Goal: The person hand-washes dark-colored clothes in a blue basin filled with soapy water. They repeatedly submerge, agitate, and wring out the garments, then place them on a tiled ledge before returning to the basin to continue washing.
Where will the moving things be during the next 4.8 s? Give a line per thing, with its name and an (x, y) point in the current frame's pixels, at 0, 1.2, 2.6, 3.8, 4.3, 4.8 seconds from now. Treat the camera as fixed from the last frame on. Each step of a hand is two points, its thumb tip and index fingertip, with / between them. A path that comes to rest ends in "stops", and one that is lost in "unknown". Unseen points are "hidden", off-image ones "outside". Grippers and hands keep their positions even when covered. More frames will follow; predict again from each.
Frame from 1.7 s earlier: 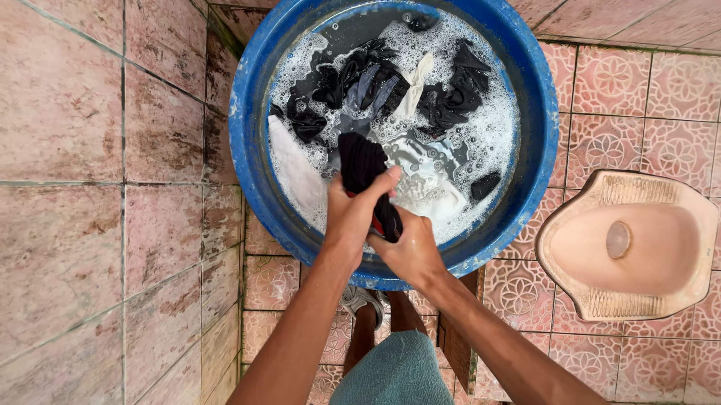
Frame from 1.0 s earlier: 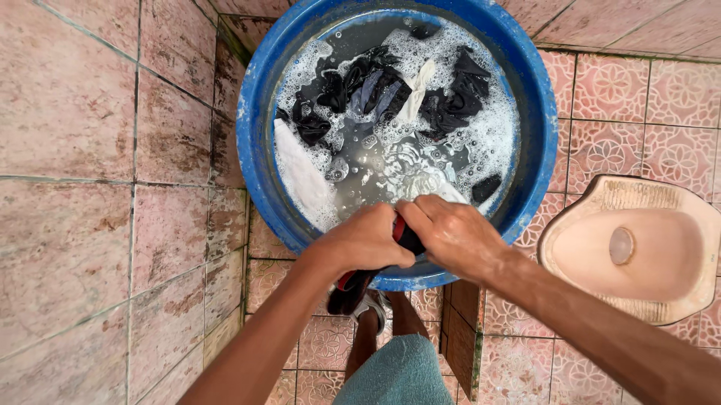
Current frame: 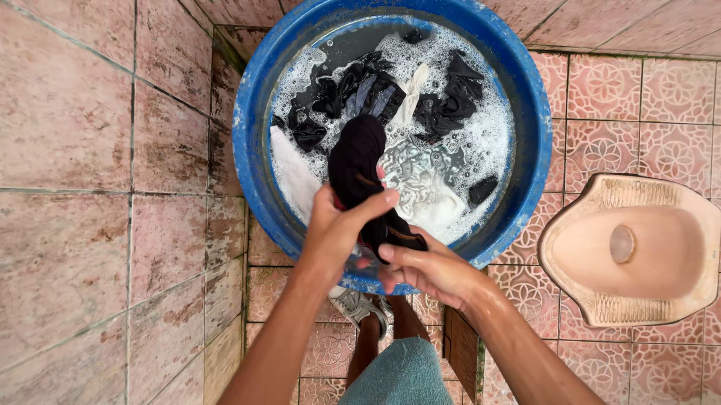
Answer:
black garment with red trim: (366, 189) (362, 225) outside outside outside hidden
left hand: (393, 193)/(383, 174) (384, 188)/(373, 216) outside outside outside (357, 221)/(367, 193)
right hand: (387, 250)/(370, 239) (347, 274)/(345, 264) outside outside outside outside

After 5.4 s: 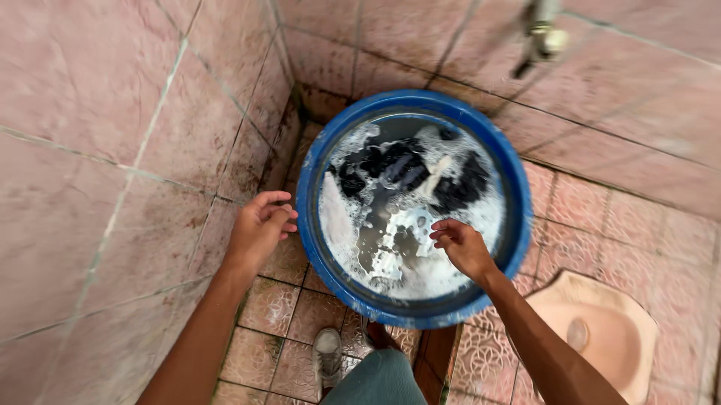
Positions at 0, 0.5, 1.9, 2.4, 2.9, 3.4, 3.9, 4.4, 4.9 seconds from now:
black shorts with gray stripe: (397, 168) (397, 168) (411, 185) (407, 190) (460, 193) (414, 224) (411, 239) (416, 198) (401, 220)
left hand: (286, 211)/(289, 198) (312, 227)/(298, 190) (308, 239)/(303, 184) (303, 222)/(302, 187) (303, 222)/(298, 174) (300, 223)/(296, 183) (298, 218)/(299, 199) (297, 212)/(296, 192) (295, 218)/(294, 201)
right hand: (442, 236)/(433, 228) (358, 201)/(362, 168) (378, 212)/(403, 193) (385, 194)/(396, 187) (505, 144)/(484, 146) (402, 232)/(417, 218) (408, 236)/(414, 218) (436, 180)/(433, 184) (390, 229)/(401, 232)

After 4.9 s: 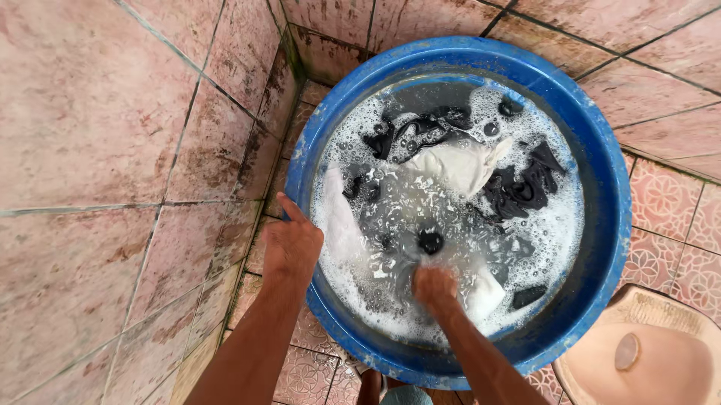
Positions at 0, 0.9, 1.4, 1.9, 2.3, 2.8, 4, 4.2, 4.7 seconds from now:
black shorts with gray stripe: (428, 250) (421, 260) (417, 264) (481, 239) (435, 226) (440, 244) (414, 255) (436, 255) (521, 311)
left hand: (287, 252)/(287, 227) (291, 239)/(292, 219) (284, 250)/(288, 217) (288, 247)/(286, 220) (286, 242)/(287, 209) (287, 241)/(287, 206) (285, 240)/(286, 202) (282, 234)/(283, 196) (415, 296)/(425, 213)
right hand: (413, 262)/(427, 263) (428, 256)/(438, 240) (413, 248)/(422, 244) (529, 196)/(522, 187) (404, 258)/(416, 240) (424, 241)/(429, 241) (410, 251)/(418, 246) (459, 244)/(467, 264) (579, 346)/(566, 330)

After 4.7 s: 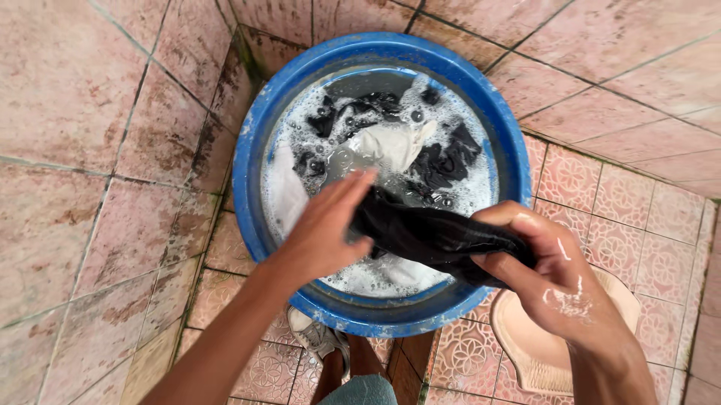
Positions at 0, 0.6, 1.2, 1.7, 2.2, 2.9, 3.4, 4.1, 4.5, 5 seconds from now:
black shorts with gray stripe: (434, 234) (488, 221) (493, 209) (572, 194) (453, 213) (449, 263) (399, 278) (404, 220) (406, 211) (420, 198)
left hand: (364, 247)/(367, 173) (388, 177)/(376, 168) (452, 215)/(443, 160) (440, 224)/(434, 194) (492, 208)/(496, 188) (505, 211)/(479, 213) (414, 184)/(404, 207) (427, 215)/(418, 204) (435, 193)/(452, 194) (450, 215)/(444, 211)
right hand: (477, 255)/(467, 243) (618, 198)/(603, 207) (535, 186)/(519, 176) (716, 195)/(661, 177) (488, 231)/(438, 200) (475, 262)/(413, 261) (372, 253)/(380, 251) (444, 166)/(419, 164) (437, 232)/(387, 240) (421, 276)/(381, 266)

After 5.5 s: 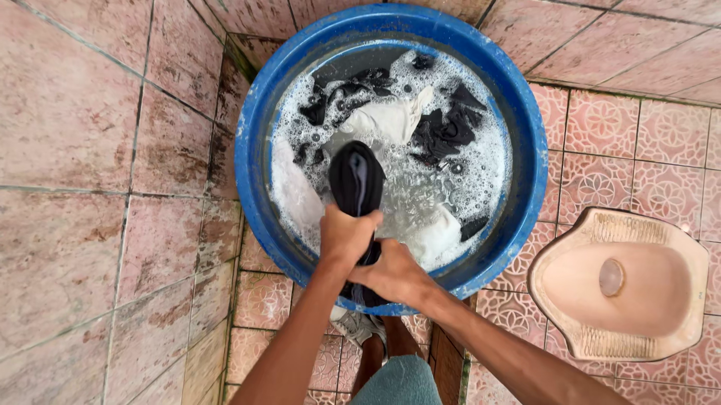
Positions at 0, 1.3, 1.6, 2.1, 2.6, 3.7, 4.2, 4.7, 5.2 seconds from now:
black shorts with gray stripe: (358, 214) (356, 235) (355, 242) (389, 244) (374, 204) (381, 218) (356, 227) (364, 223) (399, 242)
left hand: (378, 209)/(364, 209) (378, 237)/(362, 234) (352, 226)/(361, 225) (354, 242)/(359, 240) (361, 234)/(340, 190) (308, 200)/(309, 201) (320, 222)/(312, 214) (342, 239)/(338, 222) (318, 236)/(315, 229)
right hand: (352, 272)/(362, 268) (346, 300)/(348, 280) (380, 267)/(388, 227) (437, 217)/(429, 214) (381, 231)/(397, 199) (445, 185)/(434, 199) (374, 229)/(394, 205) (372, 251)/(377, 235) (461, 241)/(475, 232)

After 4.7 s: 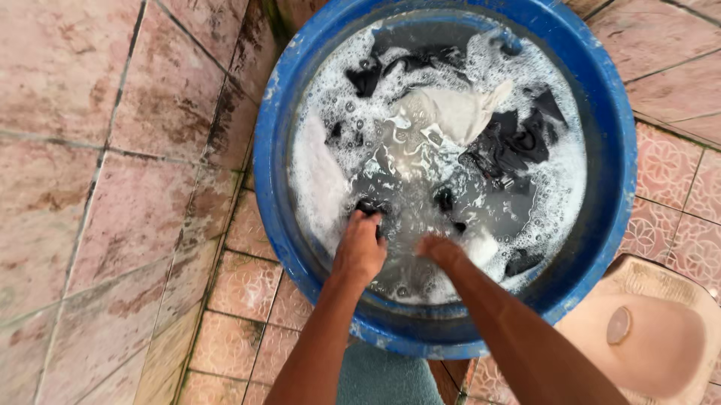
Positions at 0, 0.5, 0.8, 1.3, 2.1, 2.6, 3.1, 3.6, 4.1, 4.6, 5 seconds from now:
black shorts with gray stripe: (403, 219) (478, 251) (598, 325) hidden hidden hidden hidden hidden outside (596, 397) outside
left hand: (380, 236)/(377, 214) (370, 230)/(365, 221) (367, 239)/(357, 218) unknown
right hand: (407, 253)/(412, 235) (568, 259)/(577, 249) outside unknown

